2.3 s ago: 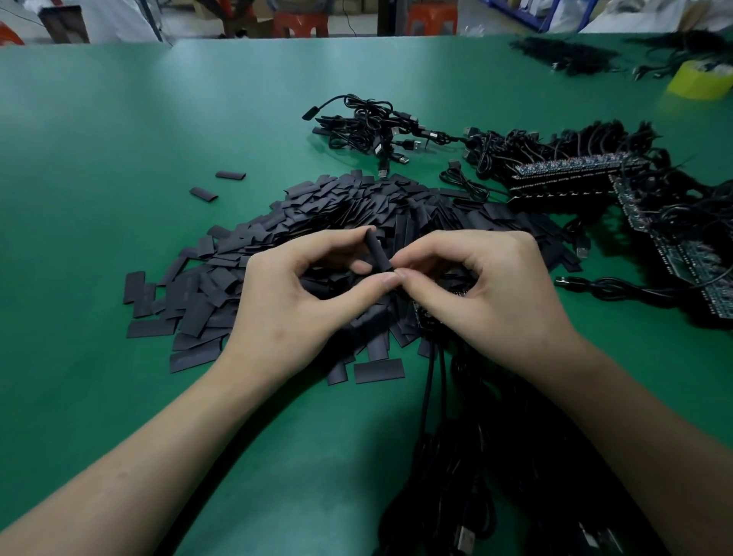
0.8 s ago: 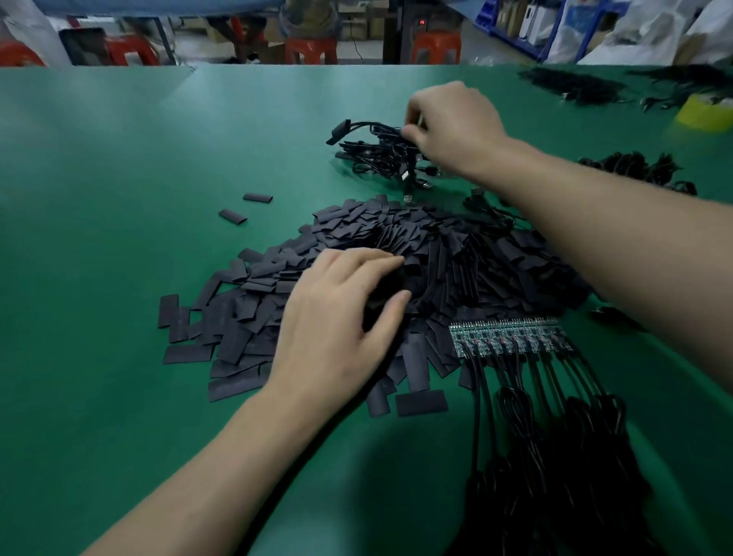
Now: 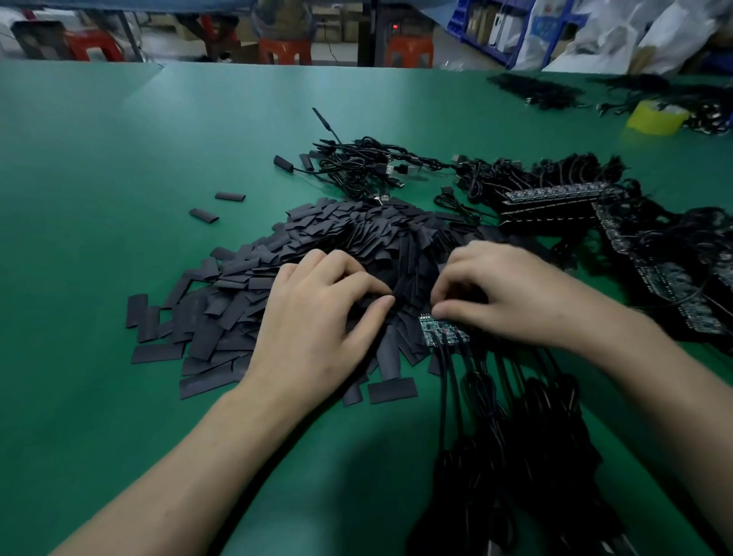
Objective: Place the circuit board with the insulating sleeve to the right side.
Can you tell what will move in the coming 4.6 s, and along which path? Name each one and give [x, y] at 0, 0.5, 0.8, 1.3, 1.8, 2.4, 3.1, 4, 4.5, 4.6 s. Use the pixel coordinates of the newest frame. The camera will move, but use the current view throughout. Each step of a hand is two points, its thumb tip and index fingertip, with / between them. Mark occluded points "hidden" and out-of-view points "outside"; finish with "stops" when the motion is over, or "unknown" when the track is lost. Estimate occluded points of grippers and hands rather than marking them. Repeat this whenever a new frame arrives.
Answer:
strip of circuit boards with black cables: [458, 330] [472, 309] [463, 307] [462, 317] [466, 322] [462, 329] stops
small green circuit board with black cable: [428, 331] [425, 317] [413, 310] [415, 314] [420, 314] [441, 222] [411, 258] [415, 265] [410, 285] [411, 285]
black insulating sleeve: [230, 196] [230, 196] [230, 196] [230, 196] [230, 196] [230, 196] [251, 205] [400, 284] [383, 287] [385, 288]
small green circuit board with black cable: [441, 331] [436, 318] [425, 317] [427, 321] [434, 322] [427, 328] [419, 334] stops
left hand: [387, 293]/[381, 293] [415, 307]/[412, 297] [415, 313]/[415, 310] [416, 315]/[420, 309] [416, 315]/[422, 305] [367, 230]/[371, 227] [242, 206]/[247, 204] [405, 292]/[397, 267] [381, 292]/[379, 269] [383, 292]/[380, 269]
right hand: [430, 312]/[432, 308] [426, 315]/[435, 299] [419, 306]/[424, 296] [419, 307]/[424, 305] [432, 305]/[429, 303] [440, 245]/[437, 282] [420, 264]/[432, 302] [423, 269]/[415, 291] [427, 275]/[434, 311] [429, 274]/[431, 310]

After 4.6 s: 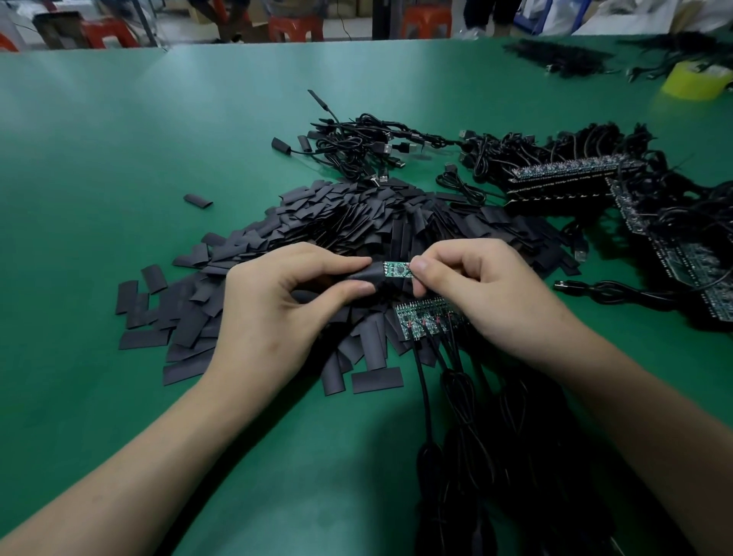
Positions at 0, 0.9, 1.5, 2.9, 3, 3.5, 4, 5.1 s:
small green circuit board with black cable: [396, 271] [397, 282] [392, 292] [379, 281] [379, 286] [370, 266] [371, 261] [347, 244]
black insulating sleeve: [368, 274] [368, 285] [369, 292] [366, 281] [373, 285] [368, 266] [370, 260] [346, 244]
left hand: [366, 278]/[364, 253] [373, 298]/[370, 271] [373, 298]/[373, 275] [366, 282]/[372, 264] [371, 287]/[374, 266] [371, 275]/[351, 242] [383, 283]/[358, 231] [365, 254]/[339, 224]
right hand: [415, 258]/[419, 297] [408, 268]/[415, 310] [403, 285]/[413, 319] [406, 278]/[401, 286] [403, 282]/[397, 290] [405, 273]/[395, 278] [404, 280]/[390, 278] [424, 304]/[435, 312]

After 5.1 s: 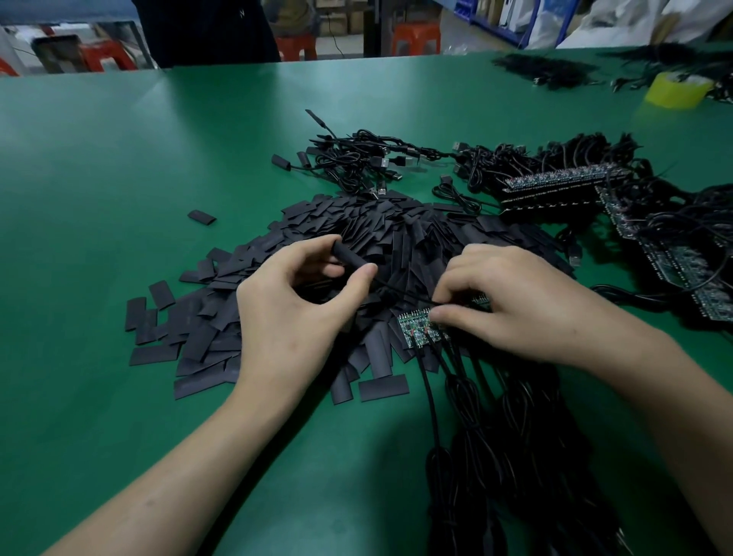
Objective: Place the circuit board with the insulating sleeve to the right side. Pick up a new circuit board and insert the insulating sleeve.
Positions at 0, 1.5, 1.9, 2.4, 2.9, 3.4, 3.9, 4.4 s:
strip of circuit boards with black cables: [433, 327] [425, 327] [442, 311] [451, 317] [457, 320] [466, 321] [448, 335] [448, 335]
small green circuit board with black cable: [409, 329] [407, 328] [414, 310] [415, 318] [419, 321] [393, 289] [443, 208] [433, 229]
small green circuit board with black cable: [421, 328] hidden hidden hidden hidden [447, 319] [436, 335] [436, 335]
left hand: [368, 266]/[343, 238] [434, 341]/[406, 311] [431, 317]/[411, 301] [418, 317]/[416, 320] [420, 317]/[420, 322] [393, 283]/[395, 290] [351, 297]/[370, 293] [365, 335]/[369, 325]
right hand: [426, 312]/[437, 319] [416, 310]/[416, 301] [424, 303]/[423, 304] [419, 310]/[420, 307] [429, 312]/[426, 312] [442, 300]/[434, 294] [445, 236]/[430, 259] [447, 231]/[457, 255]

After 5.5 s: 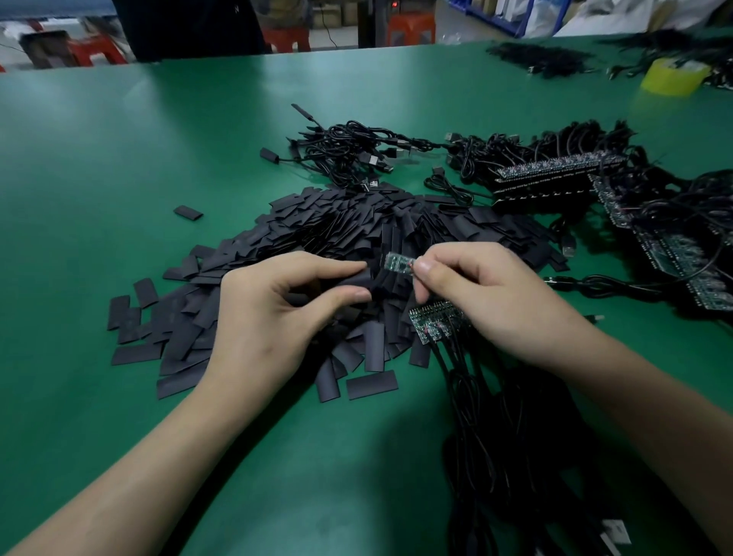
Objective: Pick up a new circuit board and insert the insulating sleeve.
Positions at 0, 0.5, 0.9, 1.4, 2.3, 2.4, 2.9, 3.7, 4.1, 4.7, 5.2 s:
small green circuit board with black cable: [400, 264] [389, 289] [391, 293] [388, 306] [381, 289] [381, 286] [382, 298] [366, 262] [366, 267] [380, 282] [378, 276]
black insulating sleeve: [356, 280] [360, 288] [365, 295] [378, 307] [363, 291] [361, 288] [376, 298] [366, 262] [366, 267] [380, 282] [378, 276]
left hand: [362, 289]/[359, 261] [366, 298]/[363, 269] [373, 306]/[367, 275] [386, 315]/[384, 286] [376, 297]/[377, 273] [374, 295]/[371, 270] [376, 300]/[373, 280] [391, 287]/[360, 231] [387, 289]/[363, 240] [401, 309]/[382, 254] [398, 301]/[367, 252]
right hand: [412, 257]/[419, 304] [401, 283]/[423, 330] [400, 283]/[419, 329] [393, 301]/[406, 340] [398, 288]/[396, 281] [407, 278]/[398, 277] [400, 289]/[393, 299] [398, 285]/[388, 283] [401, 285]/[389, 278] [406, 303]/[400, 301] [406, 298]/[402, 302]

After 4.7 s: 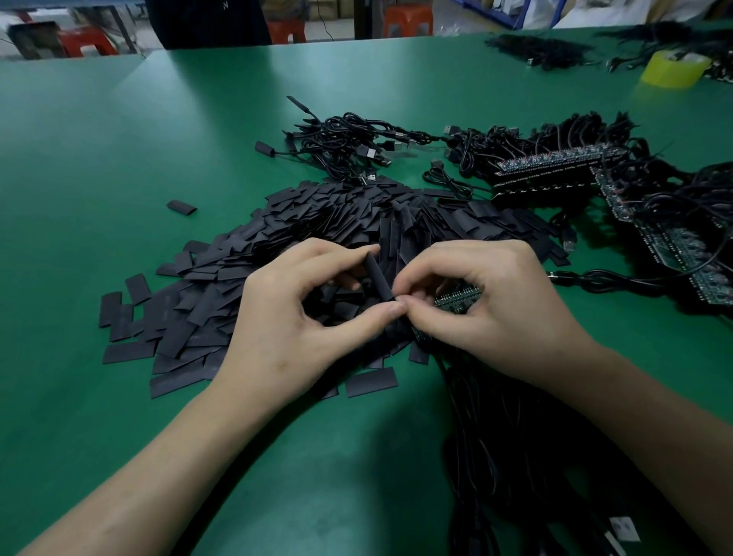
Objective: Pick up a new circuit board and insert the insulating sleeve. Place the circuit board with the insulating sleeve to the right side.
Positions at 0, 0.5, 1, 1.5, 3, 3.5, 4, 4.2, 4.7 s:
strip of circuit boards with black cables: [452, 305] [452, 305] [452, 305] [452, 305] [437, 314] [417, 295] [426, 295] [425, 296] [422, 302]
small green circuit board with black cable: [379, 277] [377, 271] [367, 266] [315, 231] hidden hidden hidden hidden hidden
black insulating sleeve: [379, 277] [377, 271] [367, 266] [315, 231] hidden hidden hidden hidden hidden
small green circuit board with black cable: [418, 325] [418, 325] [418, 325] [418, 325] [414, 323] [378, 300] [385, 304] [384, 305] [381, 310]
left hand: [401, 304]/[381, 248] [398, 296]/[366, 246] [384, 284]/[357, 244] [330, 244]/[302, 217] [381, 301]/[379, 291] [405, 310]/[383, 311] [394, 308]/[382, 318] [390, 303]/[378, 320] [392, 304]/[379, 324]
right hand: [405, 298]/[399, 296] [405, 293]/[401, 297] [400, 288]/[388, 297] [415, 288]/[410, 279] [416, 324]/[415, 303] [383, 302]/[388, 288] [389, 300]/[395, 300] [389, 302]/[395, 303] [388, 307]/[396, 308]

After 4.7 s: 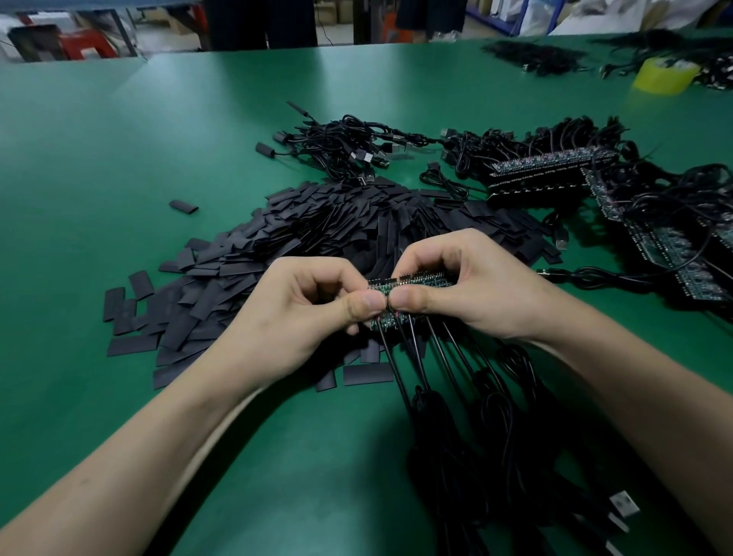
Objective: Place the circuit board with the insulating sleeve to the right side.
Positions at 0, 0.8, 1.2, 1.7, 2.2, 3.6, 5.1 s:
strip of circuit boards with black cables: [417, 293] [418, 293] [422, 293] [467, 298] hidden hidden [446, 307]
small green circuit board with black cable: [378, 302] [382, 299] [384, 294] [377, 274] [361, 269] [370, 244] [387, 241]
left hand: [389, 297]/[376, 315] [390, 296]/[392, 298] [389, 294]/[395, 295] [388, 280]/[375, 282] [348, 240]/[357, 233] [361, 282]/[368, 268] [382, 285]/[374, 251]
right hand: [385, 300]/[393, 301] [394, 294]/[395, 297] [397, 290]/[397, 296] [434, 267]/[432, 263] [364, 307]/[372, 312] [373, 264]/[380, 267] [385, 255]/[378, 275]

